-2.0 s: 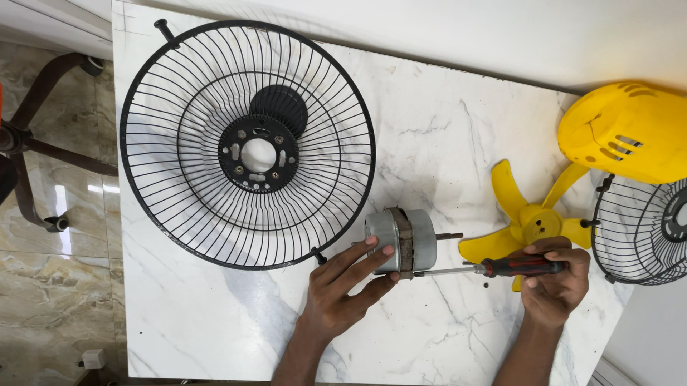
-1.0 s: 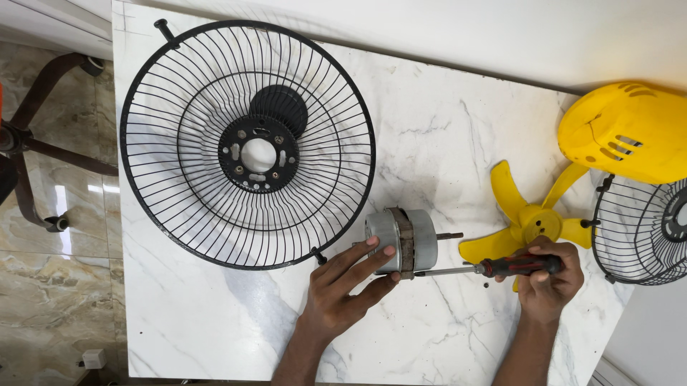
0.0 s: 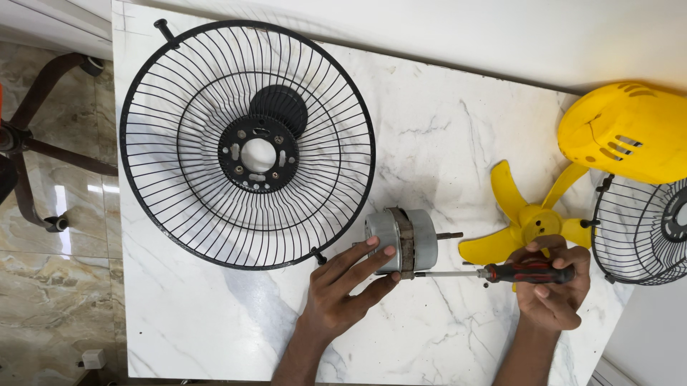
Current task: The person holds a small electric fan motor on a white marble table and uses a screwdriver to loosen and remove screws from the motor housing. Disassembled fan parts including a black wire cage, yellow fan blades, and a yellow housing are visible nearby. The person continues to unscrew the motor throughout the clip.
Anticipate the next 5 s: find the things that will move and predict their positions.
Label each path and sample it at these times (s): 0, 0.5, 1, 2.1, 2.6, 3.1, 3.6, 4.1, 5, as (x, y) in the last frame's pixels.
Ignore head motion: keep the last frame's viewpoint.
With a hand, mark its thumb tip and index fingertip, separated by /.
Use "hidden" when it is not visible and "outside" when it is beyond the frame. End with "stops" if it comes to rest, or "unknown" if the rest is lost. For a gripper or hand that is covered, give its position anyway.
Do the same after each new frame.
right hand: (546, 282)/(557, 256) (555, 279)/(549, 251) (548, 275)/(549, 259) (550, 285)/(562, 273) (555, 283)/(560, 269) (561, 267)/(548, 249) (550, 277)/(548, 264) (552, 291)/(560, 266) (544, 268)/(553, 257)

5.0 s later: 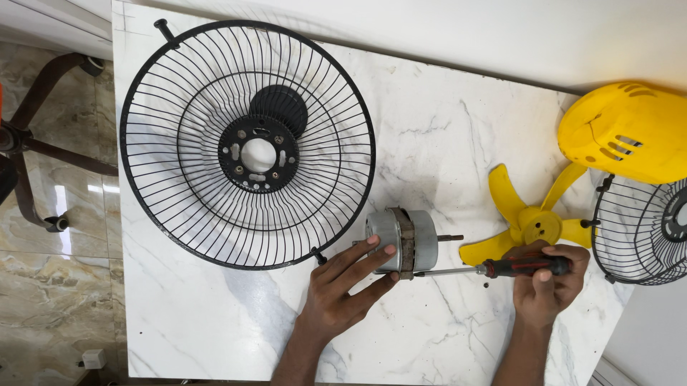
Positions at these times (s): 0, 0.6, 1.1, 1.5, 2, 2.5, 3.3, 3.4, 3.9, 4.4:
right hand: (544, 268)/(553, 257) (541, 284)/(560, 273) (549, 287)/(561, 261) (550, 270)/(550, 260) (546, 270)/(546, 260) (546, 279)/(545, 266) (551, 278)/(555, 265) (549, 282)/(553, 273) (545, 283)/(553, 277) (557, 291)/(559, 269)

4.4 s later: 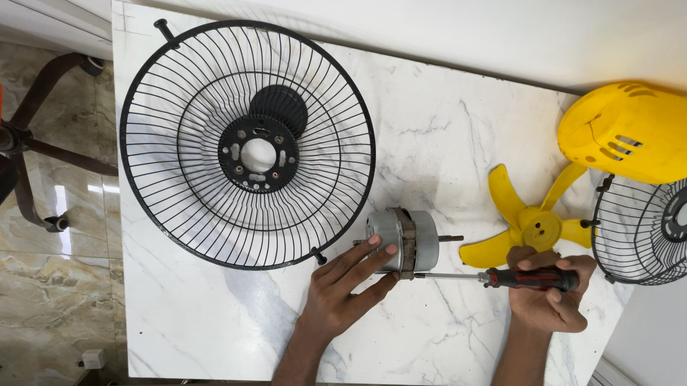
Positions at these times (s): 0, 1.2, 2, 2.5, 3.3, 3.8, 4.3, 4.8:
right hand: (557, 291)/(559, 268) (545, 281)/(553, 265) (562, 277)/(544, 259) (553, 268)/(546, 259) (550, 277)/(553, 260) (538, 282)/(549, 262) (560, 275)/(553, 256) (558, 280)/(551, 258)

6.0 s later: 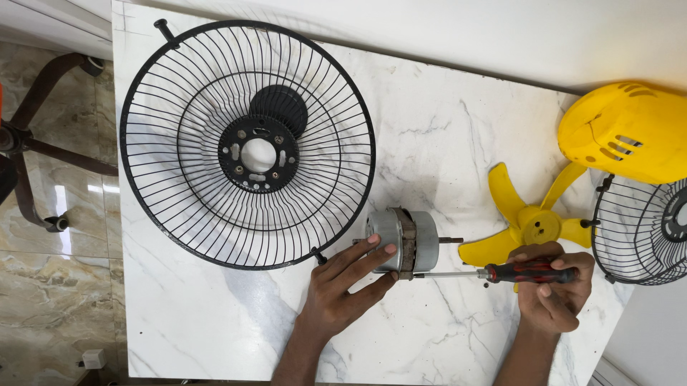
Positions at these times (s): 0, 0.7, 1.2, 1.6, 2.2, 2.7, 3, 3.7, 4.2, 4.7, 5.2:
right hand: (549, 285)/(554, 265) (526, 286)/(548, 276) (555, 272)/(542, 259) (541, 267)/(543, 259) (539, 274)/(540, 264) (548, 268)/(546, 255) (554, 268)/(539, 252) (533, 275)/(547, 261) (544, 271)/(552, 263) (542, 280)/(558, 273) (561, 260)/(538, 250)

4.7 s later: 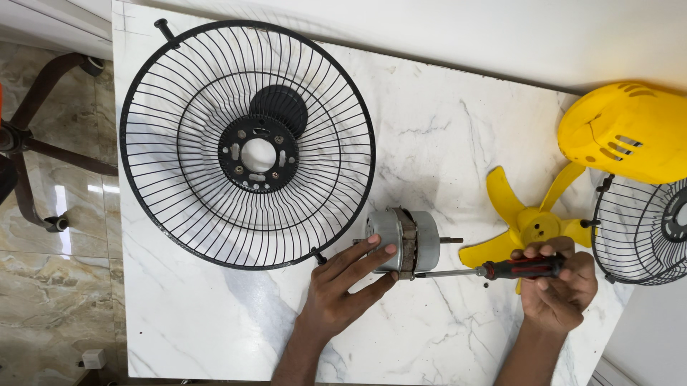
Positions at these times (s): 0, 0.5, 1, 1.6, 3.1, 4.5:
right hand: (542, 279)/(558, 273) (561, 260)/(538, 250) (543, 268)/(544, 250) (546, 256)/(536, 245) (555, 283)/(562, 265) (559, 291)/(561, 268)

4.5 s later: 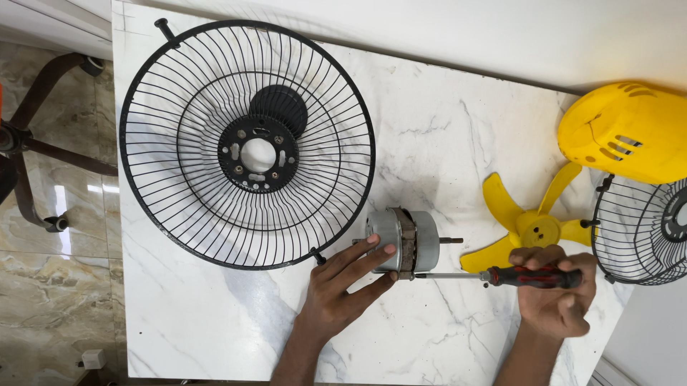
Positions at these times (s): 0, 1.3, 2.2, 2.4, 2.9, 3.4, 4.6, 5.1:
right hand: (560, 291)/(561, 268) (548, 285)/(552, 264) (542, 275)/(549, 258) (546, 272)/(541, 255) (544, 276)/(547, 256) (541, 277)/(547, 255) (545, 275)/(542, 252) (547, 279)/(540, 255)

